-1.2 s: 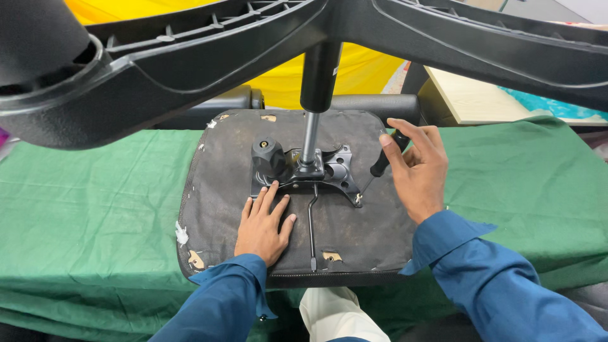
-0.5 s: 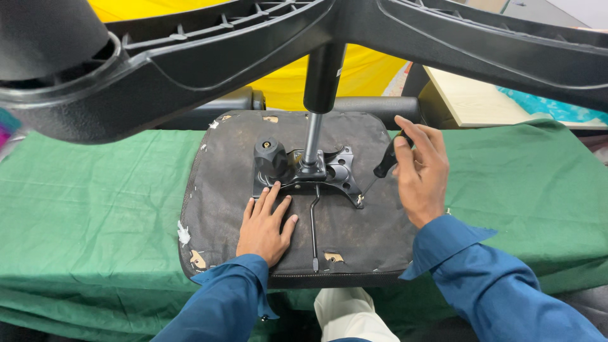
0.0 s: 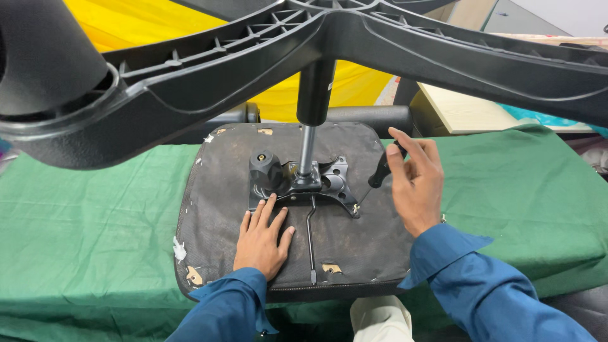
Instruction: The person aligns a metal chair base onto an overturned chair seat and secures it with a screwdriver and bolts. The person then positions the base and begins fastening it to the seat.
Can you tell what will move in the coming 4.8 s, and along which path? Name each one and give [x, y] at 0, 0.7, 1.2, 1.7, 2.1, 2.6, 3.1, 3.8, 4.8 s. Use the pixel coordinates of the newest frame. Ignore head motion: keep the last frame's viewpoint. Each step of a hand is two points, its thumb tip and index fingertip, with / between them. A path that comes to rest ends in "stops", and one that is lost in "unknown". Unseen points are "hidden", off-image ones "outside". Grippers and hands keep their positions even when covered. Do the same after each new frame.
right hand: [390, 148]/[390, 129] [400, 157]/[396, 131] [389, 165]/[385, 135] [384, 158]/[379, 132] [372, 159]/[376, 140] [389, 156]/[394, 135] [383, 161]/[383, 140] [381, 157]/[383, 132] [384, 156]/[385, 145]

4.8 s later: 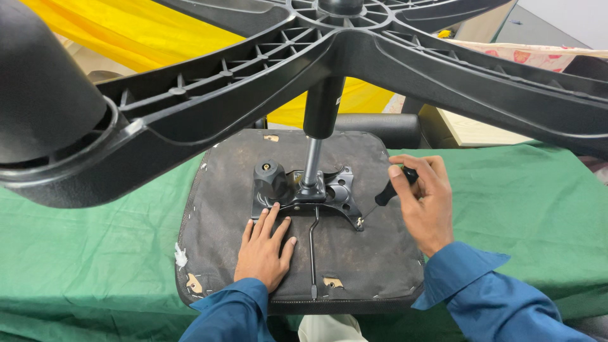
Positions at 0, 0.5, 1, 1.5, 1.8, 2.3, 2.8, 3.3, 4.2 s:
right hand: [392, 171]/[392, 159] [384, 169]/[389, 152] [393, 170]/[394, 151] [394, 171]/[397, 144] [385, 173]/[388, 155] [382, 167]/[387, 150] stops

